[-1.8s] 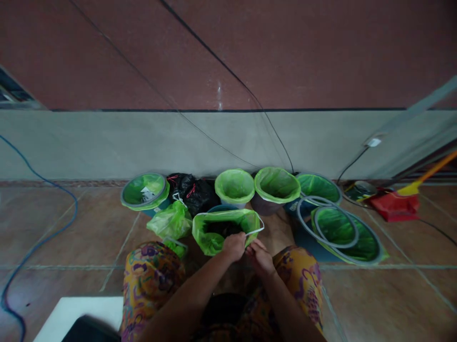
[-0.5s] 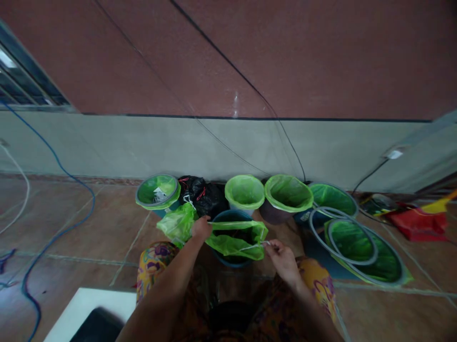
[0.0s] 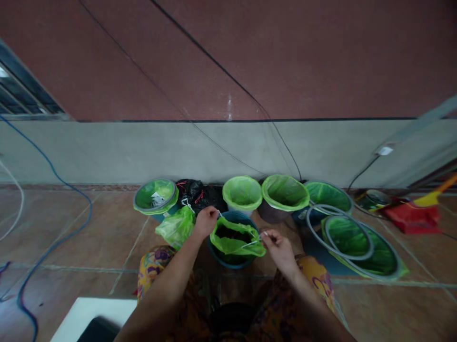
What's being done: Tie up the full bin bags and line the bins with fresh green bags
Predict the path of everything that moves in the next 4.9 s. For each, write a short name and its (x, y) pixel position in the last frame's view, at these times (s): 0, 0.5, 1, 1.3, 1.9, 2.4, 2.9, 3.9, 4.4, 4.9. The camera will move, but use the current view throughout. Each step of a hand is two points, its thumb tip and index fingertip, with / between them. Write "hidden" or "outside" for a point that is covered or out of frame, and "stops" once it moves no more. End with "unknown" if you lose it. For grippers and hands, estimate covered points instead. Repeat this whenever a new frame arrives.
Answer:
filled green bin bag with white drawstring: (236, 237) (236, 236) (233, 239) (233, 234) (239, 222) (237, 222) (238, 225) (237, 228) (235, 231) (235, 234)
left hand: (217, 212)/(220, 216) (239, 198)/(240, 193) (236, 199)/(243, 195) (236, 210)/(241, 210) (242, 203)/(244, 207) (243, 204)/(245, 209) (244, 204)/(245, 213) (247, 216)/(248, 220) (243, 206)/(243, 213) (242, 215)/(247, 215)
right hand: (261, 233)/(261, 238) (242, 199)/(245, 202) (229, 209)/(233, 212) (235, 195)/(237, 204) (247, 182)/(245, 189) (249, 179)/(248, 185) (257, 179)/(260, 187) (242, 183)/(240, 187) (243, 207)/(244, 210) (244, 210)/(243, 213)

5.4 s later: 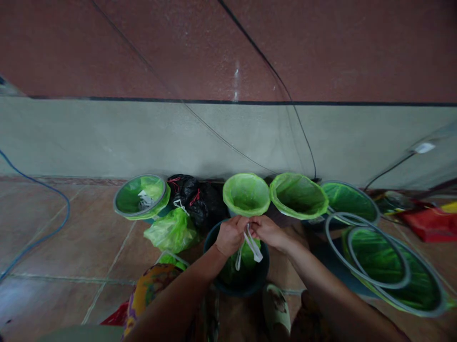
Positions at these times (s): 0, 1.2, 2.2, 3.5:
right hand: (248, 228)/(245, 232) (258, 215)/(259, 222) (250, 229)/(258, 237) (252, 230)/(250, 235)

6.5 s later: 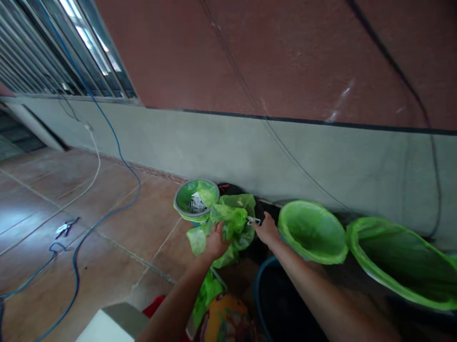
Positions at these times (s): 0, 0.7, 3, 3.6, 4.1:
filled green bin bag with white drawstring: (234, 219) (234, 214) (250, 273) stops
left hand: (231, 240)/(226, 219) (229, 231)/(227, 219) outside/(268, 318) outside outside/(272, 326)
right hand: (253, 221)/(259, 209) (239, 225)/(234, 220) outside outside unknown

